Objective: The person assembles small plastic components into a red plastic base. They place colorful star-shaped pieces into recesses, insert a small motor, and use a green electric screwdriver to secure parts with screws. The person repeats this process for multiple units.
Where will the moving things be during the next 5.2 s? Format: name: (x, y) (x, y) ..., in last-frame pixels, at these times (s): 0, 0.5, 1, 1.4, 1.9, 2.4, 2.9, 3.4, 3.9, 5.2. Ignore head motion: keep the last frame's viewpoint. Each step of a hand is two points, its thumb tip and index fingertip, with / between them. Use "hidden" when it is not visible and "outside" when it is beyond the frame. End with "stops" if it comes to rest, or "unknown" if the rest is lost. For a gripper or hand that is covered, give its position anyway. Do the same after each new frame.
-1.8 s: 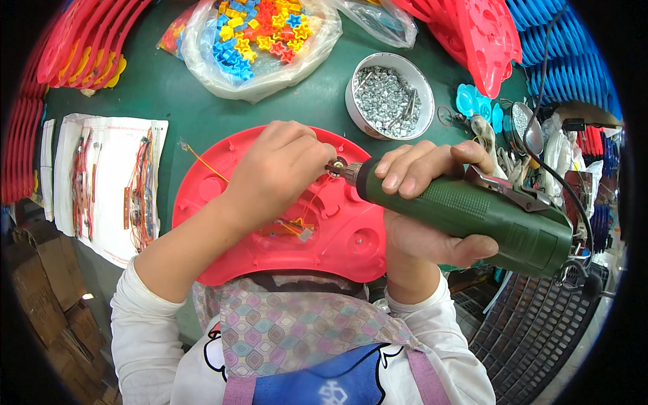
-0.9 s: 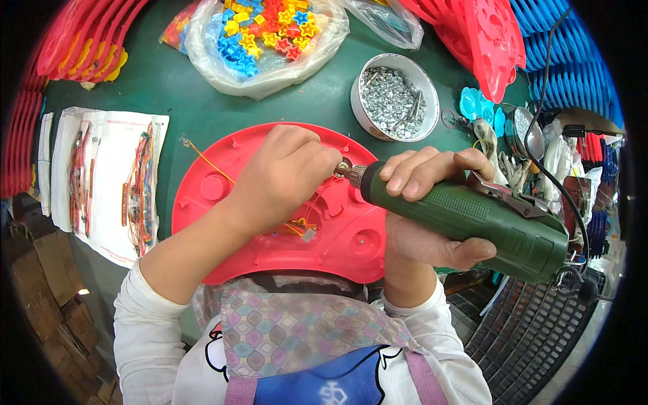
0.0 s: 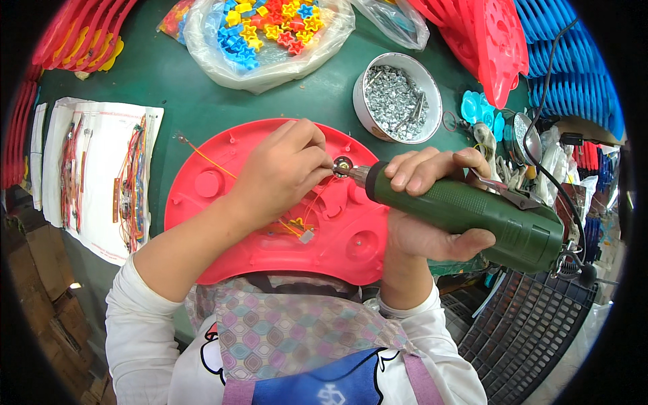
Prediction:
green electric screwdriver: (464, 210) (465, 207) (520, 230) (490, 193) (478, 171) stops
wire harness with circuit board: (289, 229) (289, 229) (289, 229) (280, 227) (277, 233) (277, 239) (271, 238) (276, 235) (277, 233) (280, 225)
left hand: (324, 175)/(323, 163) (323, 176)/(323, 160) (311, 171)/(311, 158) (231, 182)/(238, 171) (264, 212)/(249, 215) (271, 215)/(271, 211) (247, 203)/(243, 191) (243, 210)/(228, 182) (248, 207)/(239, 198) (236, 198)/(230, 164)
right hand: (491, 274)/(471, 147) (473, 280)/(432, 141) (548, 262)/(531, 182) (502, 181)/(516, 180) (292, 220)/(289, 211) (285, 211)/(263, 195) (271, 202)/(256, 195) (267, 192)/(250, 186) (298, 168)/(289, 160) (310, 172)/(306, 165)

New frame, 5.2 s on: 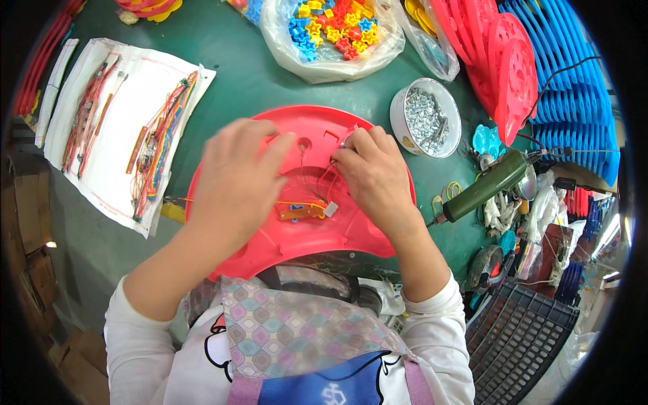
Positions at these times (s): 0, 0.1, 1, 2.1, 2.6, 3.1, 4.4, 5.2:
red plastic base: hidden hidden outside outside outside outside (309, 121) (382, 44)
yellow plastic flower: hidden hidden hidden (401, 6) (222, 185) (218, 189) stops
blue plastic flower: hidden hidden hidden hidden hidden hidden (398, 216) (399, 195)
left hand: (270, 175)/(278, 138) (224, 181)/(216, 136) unknown
right hand: (341, 166)/(340, 159) (340, 173)/(341, 163) (384, 135)/(390, 107) (424, 9)/(411, 6) outside outside (474, 199)/(424, 152) (432, 90)/(430, 60)

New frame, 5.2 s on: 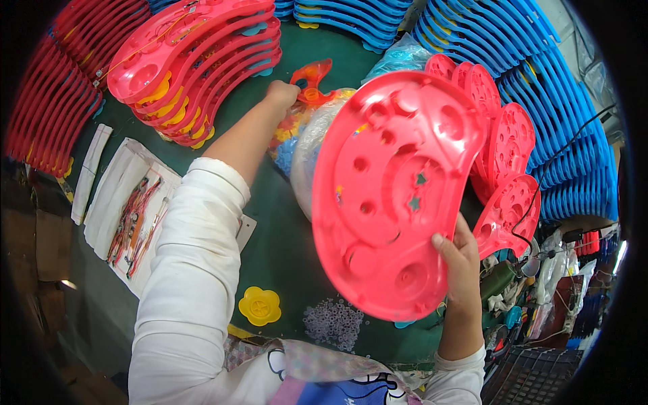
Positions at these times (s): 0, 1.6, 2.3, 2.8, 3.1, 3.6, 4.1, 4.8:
red plastic base: (395, 192) (289, 274) stops
translucent orange curved cover: (312, 81) (247, 255) (253, 277) (248, 284) (252, 293) (254, 278) (265, 268) (281, 280)
small orange cap: hidden (253, 281) (356, 216) (274, 236) (272, 240) (267, 247) stops
small dark blue cap: hidden (239, 243) (235, 267) (227, 233) (265, 252) (300, 217) (297, 222) (297, 222)
small orange cap: hidden (260, 211) (235, 238) hidden hidden hidden (297, 254) (329, 228)
left hand: (298, 86)/(297, 91) (233, 257)/(230, 227) (237, 280)/(237, 256) (229, 246)/(236, 221) (261, 263)/(268, 237) (233, 258)/(237, 239) (285, 254)/(276, 231) (245, 294)/(253, 285)
right hand: (433, 237)/(434, 201) (248, 297)/(242, 270) (337, 217)/(350, 209) (270, 242)/(275, 222) (276, 264)/(254, 241) (296, 220)/(307, 206) (295, 274)/(285, 248) (325, 235)/(336, 218)

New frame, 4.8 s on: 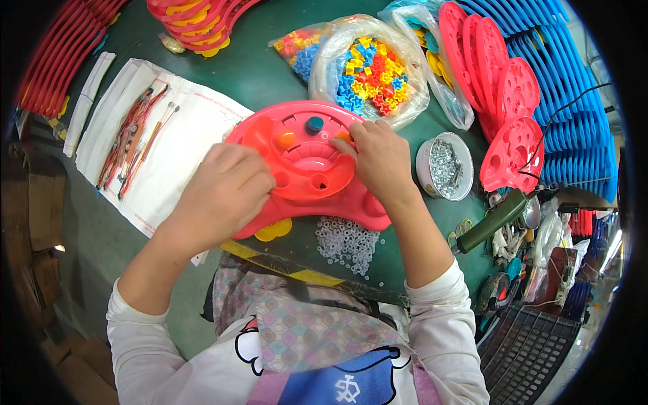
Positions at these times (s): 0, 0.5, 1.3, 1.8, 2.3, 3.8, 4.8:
red plastic base: (309, 167) (309, 167) (309, 167) (309, 167) (309, 167) (456, 77) (413, 155)
translucent orange curved cover: (299, 174) (318, 148) (306, 135) (312, 139) (327, 144) hidden hidden
left hand: (252, 200)/(264, 185) (305, 139)/(295, 122) (274, 171)/(285, 121) (274, 168)/(303, 116) (327, 170)/(352, 145) (319, 57)/(311, 29) (259, 188)/(269, 156)
right hand: (339, 144)/(351, 129) (328, 180)/(344, 124) (322, 161)/(326, 117) (346, 177)/(348, 141) (340, 170)/(349, 151) (476, 99)/(489, 78) (462, 228)/(461, 210)

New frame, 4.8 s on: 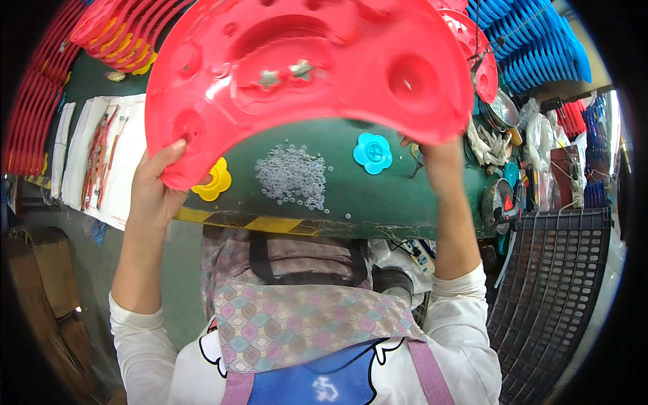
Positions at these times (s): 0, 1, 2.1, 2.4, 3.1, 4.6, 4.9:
red plastic base: (299, 61) (295, 137) (290, 139) stops
left hand: (177, 138)/(188, 118) (206, 173)/(196, 158) (267, 200)/(267, 171) (263, 161)/(258, 144) (280, 40)/(279, 35) (318, 228)/(324, 217) (270, 146)/(268, 140)
right hand: (411, 127)/(405, 112) (369, 159)/(374, 138) (371, 107)/(373, 100) (332, 70)/(334, 64) (303, 54)/(301, 39) (355, 236)/(348, 226) (322, 201)/(317, 189)

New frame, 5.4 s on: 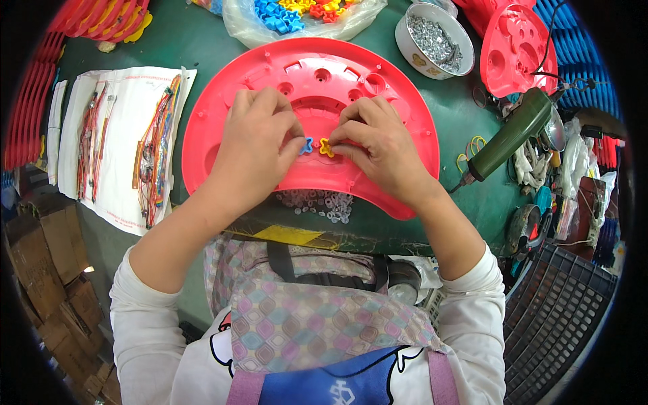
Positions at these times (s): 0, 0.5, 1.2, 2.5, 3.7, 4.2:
rolled white paper wrapper: (73, 132) (73, 132) (73, 132) (65, 129) (87, 117) (95, 147)
bunch of wires with small speakers: hidden hidden hidden (86, 144) (113, 174) (117, 166)
left hand: (296, 141)/(293, 135) (300, 139)/(297, 131) (107, 146)/(96, 144) (65, 155)/(62, 151) (85, 148)/(80, 135) (75, 138)/(56, 134)
right hand: (338, 151)/(339, 142) (338, 146)/(337, 136) (244, 118)/(233, 94) (123, 190)/(116, 182) (106, 161)/(108, 151) (108, 152)/(89, 144)

